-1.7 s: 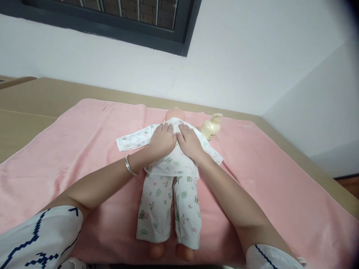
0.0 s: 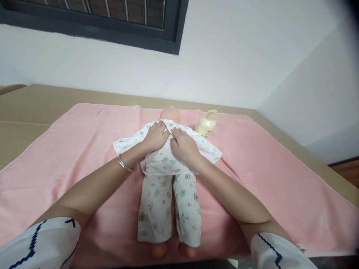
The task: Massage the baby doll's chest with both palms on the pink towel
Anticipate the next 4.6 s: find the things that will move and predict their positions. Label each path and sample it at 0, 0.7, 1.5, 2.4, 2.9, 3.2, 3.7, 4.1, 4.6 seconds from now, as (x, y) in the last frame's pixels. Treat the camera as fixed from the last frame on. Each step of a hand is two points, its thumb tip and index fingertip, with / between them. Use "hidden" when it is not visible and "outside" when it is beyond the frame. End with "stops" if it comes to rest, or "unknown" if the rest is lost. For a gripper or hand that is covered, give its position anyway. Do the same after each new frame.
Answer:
right hand: (173, 137)/(170, 129) (174, 131)/(174, 123) (175, 135)/(172, 133) (175, 132)/(174, 128) (176, 132)/(176, 124) (173, 138)/(173, 132) (172, 137)/(172, 130) (175, 132)/(174, 126) (177, 132)/(175, 127)

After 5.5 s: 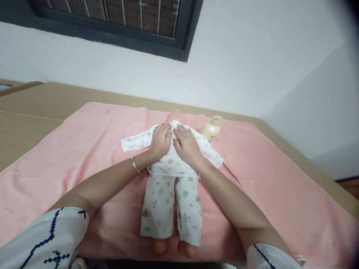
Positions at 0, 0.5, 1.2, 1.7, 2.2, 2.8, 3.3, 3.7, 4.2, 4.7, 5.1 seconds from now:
left hand: (170, 130)/(173, 126) (189, 107)/(204, 114) (182, 121)/(194, 127) (180, 115)/(205, 118) (200, 141)/(226, 134) (172, 116)/(178, 111) (173, 128)/(176, 124) (173, 129)/(176, 125) (172, 130)/(171, 120) (172, 130)/(173, 126) (173, 133)/(173, 128)
right hand: (175, 138)/(173, 129) (214, 121)/(215, 109) (212, 119)/(211, 115) (168, 150)/(183, 117) (193, 170)/(218, 119) (165, 145)/(165, 127) (173, 139)/(170, 128) (173, 140)/(169, 129) (174, 137)/(173, 128) (177, 139)/(178, 131) (179, 137)/(179, 131)

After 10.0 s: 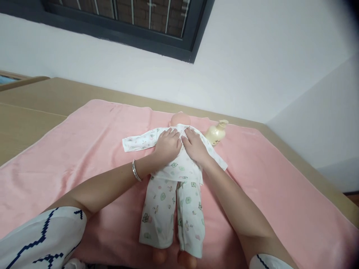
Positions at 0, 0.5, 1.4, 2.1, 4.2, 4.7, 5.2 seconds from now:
baby doll in white patterned pajamas: (177, 170) (176, 170) (176, 170) (177, 170) (187, 174) stops
left hand: (178, 139)/(180, 133) (175, 135)/(176, 128) (174, 133)/(175, 128) (178, 130)/(181, 127) (208, 179)/(210, 151) unknown
right hand: (183, 136)/(182, 129) (181, 140)/(178, 135) (180, 139)/(178, 129) (185, 138)/(184, 126) (142, 260)/(144, 231) unknown

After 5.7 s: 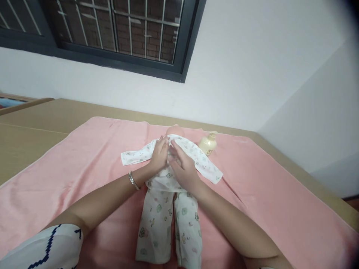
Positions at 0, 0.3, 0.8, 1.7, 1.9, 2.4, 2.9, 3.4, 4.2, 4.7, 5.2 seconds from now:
left hand: (166, 140)/(171, 137) (166, 143)/(171, 140) (167, 143)/(170, 137) (172, 144)/(172, 139) (175, 151)/(173, 143) (173, 148)/(172, 141) (172, 144)/(174, 140) (172, 148)/(173, 141) (175, 150)/(176, 143) (174, 152)/(174, 145) (172, 146)/(171, 140)
right hand: (171, 156)/(169, 139) (173, 149)/(170, 142) (174, 148)/(173, 140) (177, 149)/(176, 146) (179, 145)/(178, 141) (177, 149)/(176, 142) (170, 150)/(176, 143) (178, 146)/(177, 140) (178, 147)/(179, 141) (178, 146)/(177, 141) (176, 149)/(174, 146)

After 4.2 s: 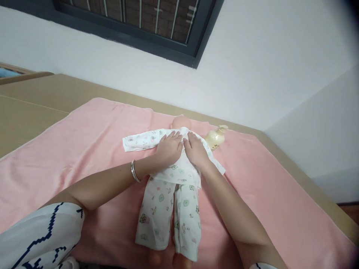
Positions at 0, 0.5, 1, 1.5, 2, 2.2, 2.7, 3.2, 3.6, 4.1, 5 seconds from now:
right hand: (185, 139)/(186, 132) (185, 138)/(183, 133) (183, 141)/(180, 137) (185, 139)/(185, 133) (180, 144)/(180, 138) (185, 137)/(184, 133) (184, 139)/(182, 134) (182, 142)/(181, 136) (183, 139)/(184, 132) stops

